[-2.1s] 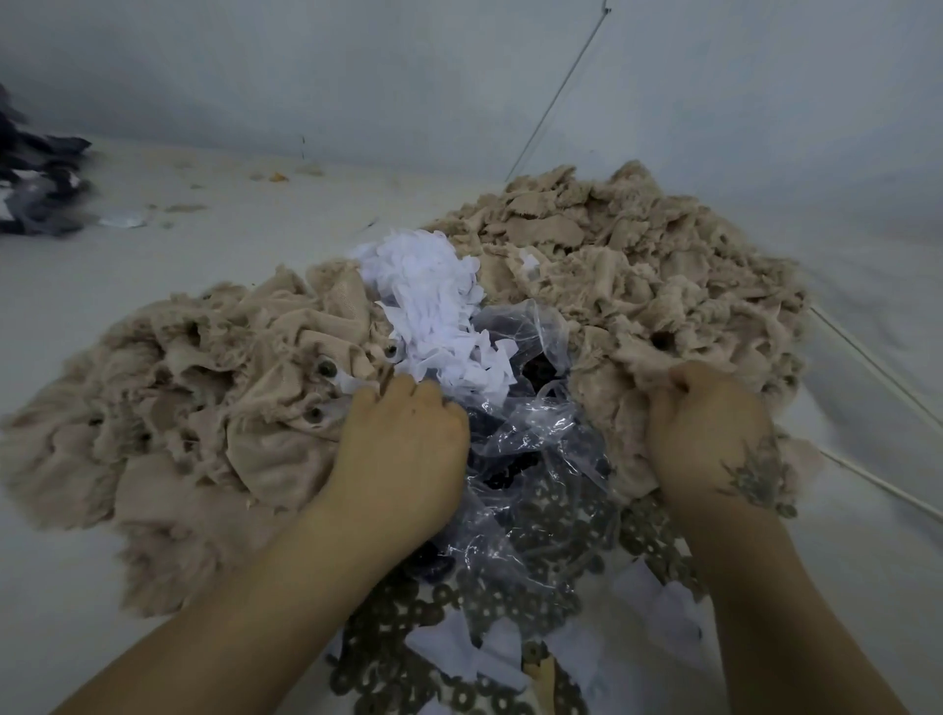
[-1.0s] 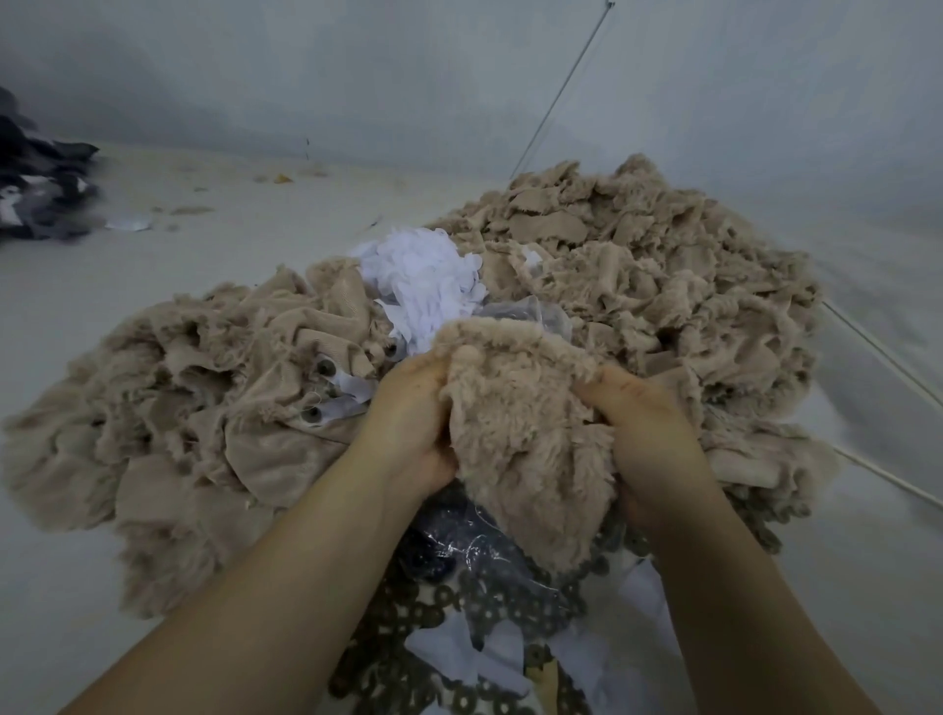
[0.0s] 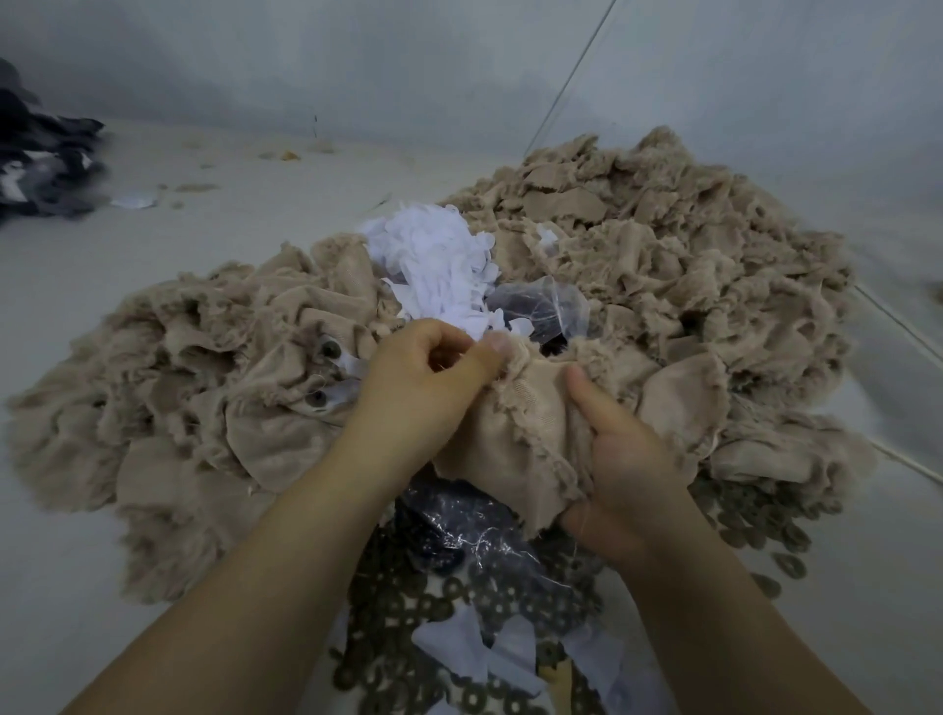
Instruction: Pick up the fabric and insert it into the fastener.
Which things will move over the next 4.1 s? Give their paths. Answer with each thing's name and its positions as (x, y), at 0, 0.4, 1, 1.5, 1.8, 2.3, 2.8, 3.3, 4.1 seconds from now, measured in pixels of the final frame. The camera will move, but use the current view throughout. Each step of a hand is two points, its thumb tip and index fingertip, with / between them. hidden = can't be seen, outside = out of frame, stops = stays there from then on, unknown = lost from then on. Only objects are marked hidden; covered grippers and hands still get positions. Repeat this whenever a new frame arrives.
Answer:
beige plush fabric piece: (523, 432) (514, 427) (509, 469) (498, 363) (490, 413) (502, 436) (508, 439) (503, 438) (483, 443)
left hand: (501, 335)/(484, 365) (470, 349)/(478, 370) (464, 409)/(539, 374) (492, 332)/(436, 372) (484, 325)/(468, 377) (487, 362)/(484, 397) (486, 377)/(485, 409) (479, 372)/(476, 407) (444, 329)/(419, 393)
right hand: (562, 367)/(492, 379) (539, 383)/(503, 374) (540, 378)/(490, 383) (582, 349)/(482, 370) (518, 390)/(487, 371) (509, 386)/(481, 370) (520, 386)/(491, 374) (511, 388)/(482, 377) (509, 372)/(448, 377)

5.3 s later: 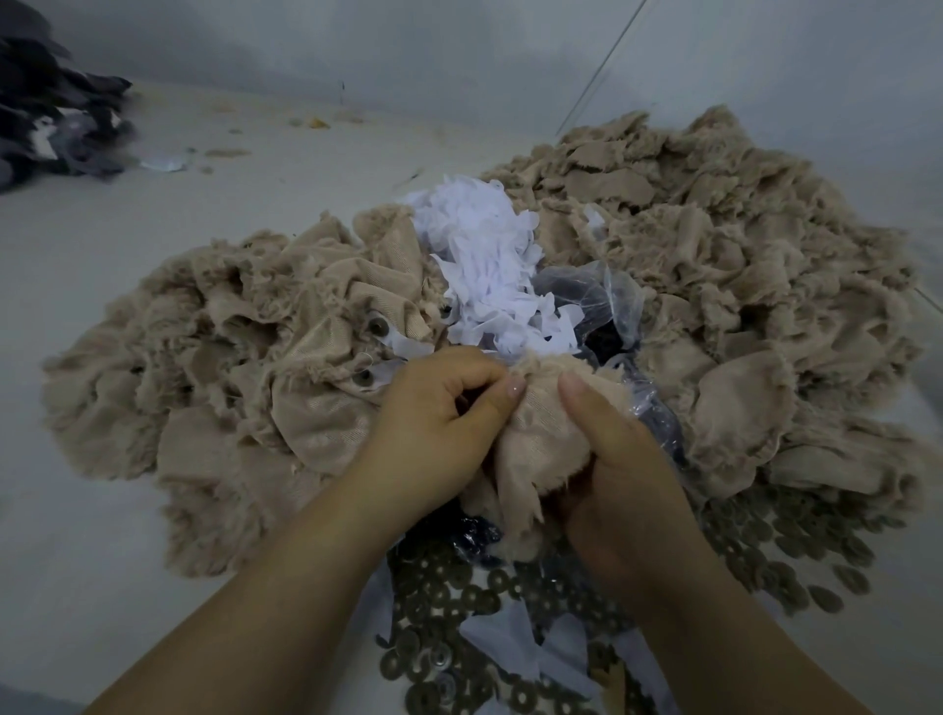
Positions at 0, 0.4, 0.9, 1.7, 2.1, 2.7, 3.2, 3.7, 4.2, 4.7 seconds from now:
beige plush fabric piece: (536, 442) (531, 450) (534, 460) (554, 479) (539, 465) (539, 475) (540, 485) (542, 481) (539, 479) (529, 472)
left hand: (515, 375)/(507, 416) (510, 369)/(504, 412) (519, 376)/(520, 406) (541, 406)/(531, 437) (515, 371)/(503, 414) (512, 373)/(496, 429) (510, 374)/(495, 433) (514, 368)/(496, 431) (534, 393)/(515, 414) (502, 374)/(495, 420)
right hand: (548, 380)/(513, 370) (545, 390)/(507, 375) (542, 395)/(504, 378) (585, 366)/(504, 387) (554, 395)/(515, 377) (547, 395)/(502, 391) (545, 410)/(502, 394) (548, 405)/(491, 399) (535, 400)/(503, 391) (529, 403)/(494, 391)

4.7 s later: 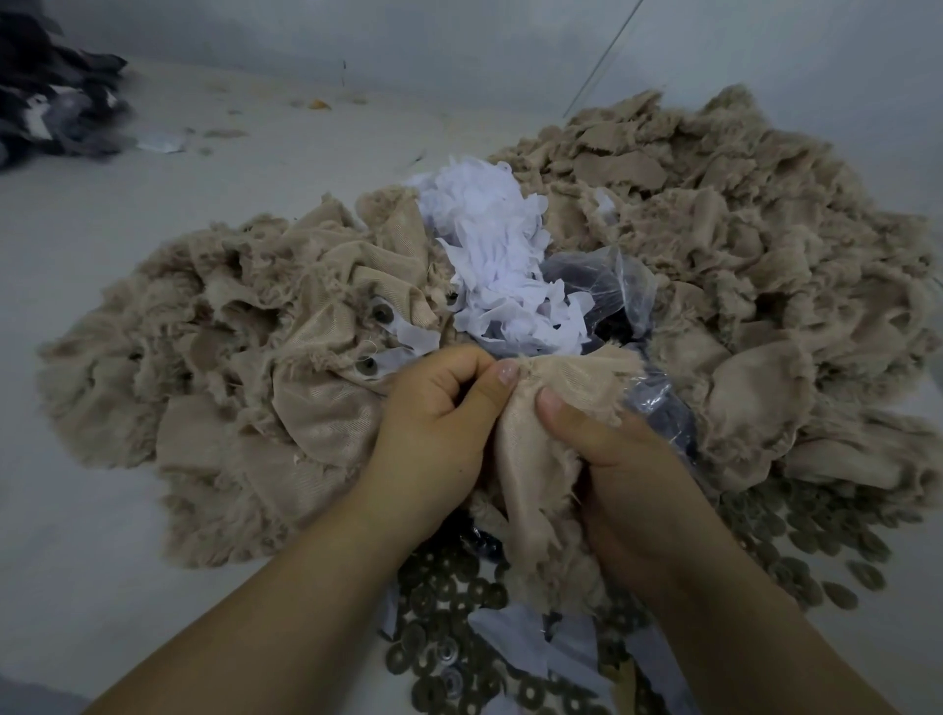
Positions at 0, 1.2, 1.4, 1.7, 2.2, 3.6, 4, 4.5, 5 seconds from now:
beige plush fabric piece: (539, 464) (520, 414) (521, 412) (520, 414) (523, 419) (523, 428) (523, 427) (526, 433) (532, 436)
left hand: (512, 363)/(504, 410) (481, 344)/(483, 372) (483, 344)/(485, 368) (488, 342)/(488, 359) (503, 347)/(498, 356) (498, 358)/(499, 370) (504, 354)/(498, 368) (513, 359)/(503, 364) (531, 364)/(506, 371)
right hand: (540, 394)/(503, 381) (599, 344)/(585, 338) (596, 339)/(594, 342) (618, 297)/(602, 293) (506, 365)/(488, 360) (518, 345)/(503, 363) (516, 348)/(507, 349) (522, 343)/(506, 355) (515, 356)/(520, 393)

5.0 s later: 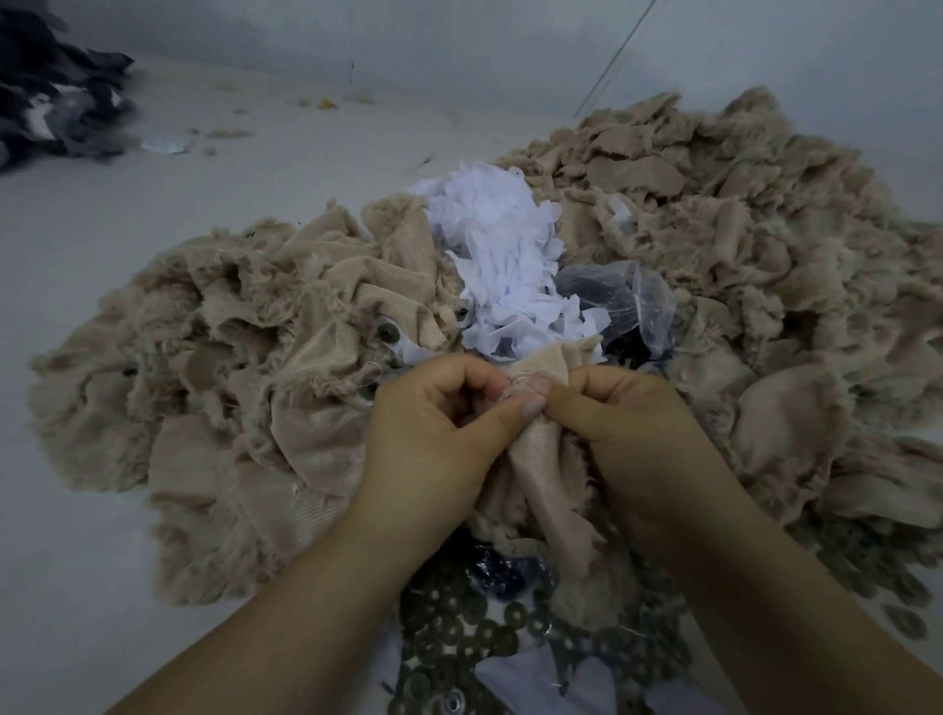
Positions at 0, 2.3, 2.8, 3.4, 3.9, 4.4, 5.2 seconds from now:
beige plush fabric piece: (548, 472) hidden hidden (587, 508) (591, 512) (582, 512) (573, 511)

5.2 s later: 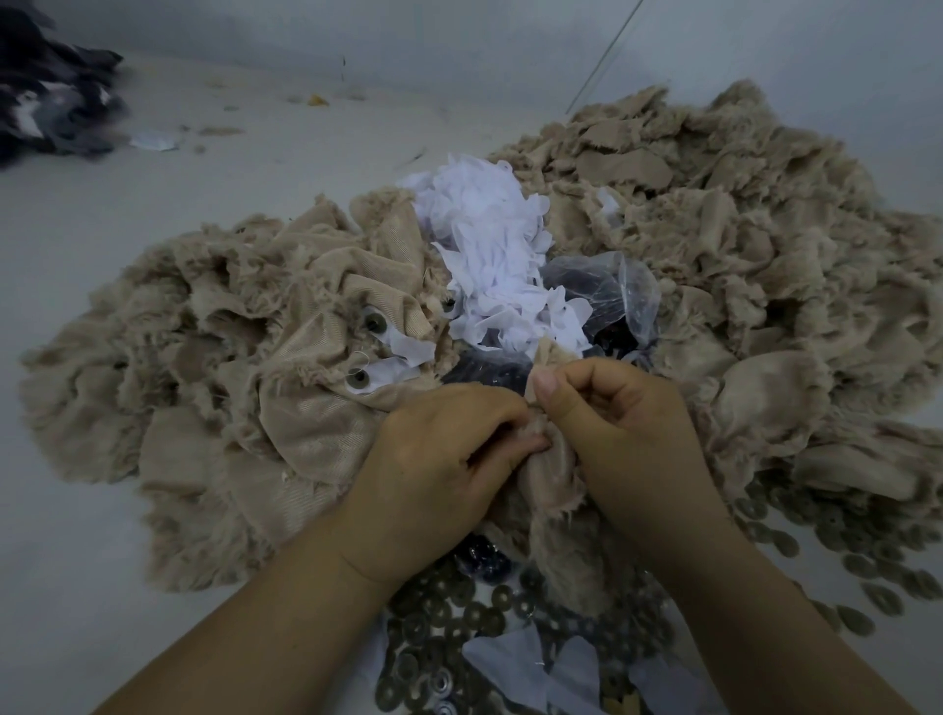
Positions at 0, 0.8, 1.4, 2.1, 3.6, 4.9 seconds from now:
beige plush fabric piece: (557, 494) (537, 471) (537, 472) (548, 478) (540, 422) (527, 461)
left hand: (538, 415)/(520, 412) (520, 393)/(517, 365) (522, 398)/(504, 389) (532, 390)/(515, 391) (492, 378)/(477, 426) (503, 385)/(498, 413)
right hand: (535, 371)/(531, 404) (523, 416)/(527, 372) (523, 417)/(531, 383) (532, 413)/(534, 390) (558, 370)/(512, 368) (536, 398)/(498, 398)

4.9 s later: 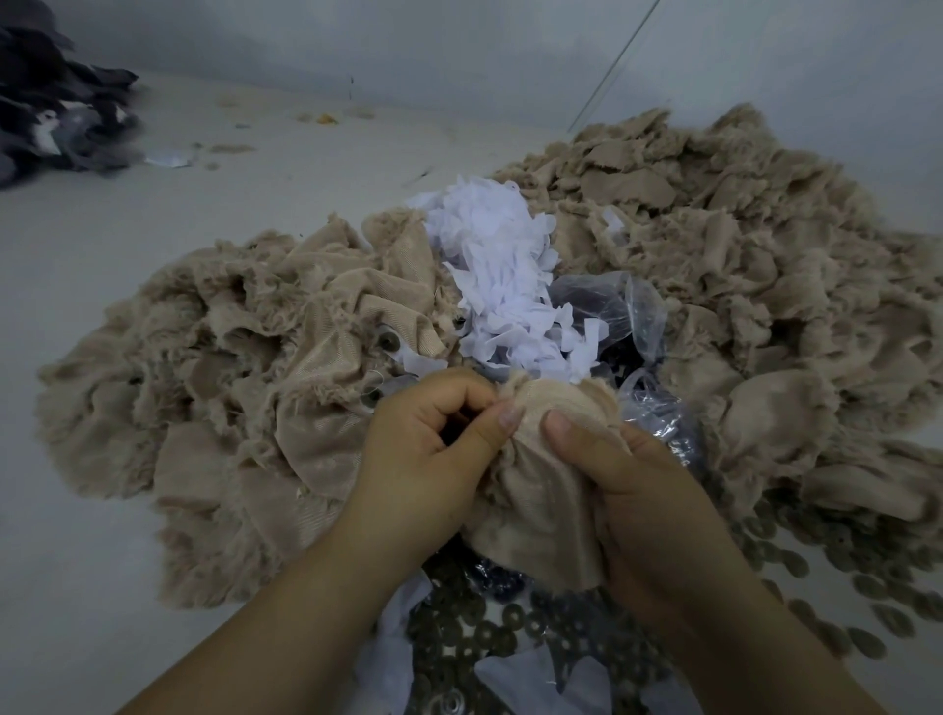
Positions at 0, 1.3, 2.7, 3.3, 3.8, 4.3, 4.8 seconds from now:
beige plush fabric piece: (539, 479) (525, 455) (543, 480) (543, 495) (549, 494) stops
left hand: (515, 404)/(510, 431) (481, 382)/(491, 405) (524, 416)/(518, 431) (541, 424)/(513, 445) (526, 422)/(521, 449) (535, 430)/(525, 451) (537, 427)/(519, 444)
right hand: (548, 417)/(509, 416) (588, 466)/(570, 449) unknown

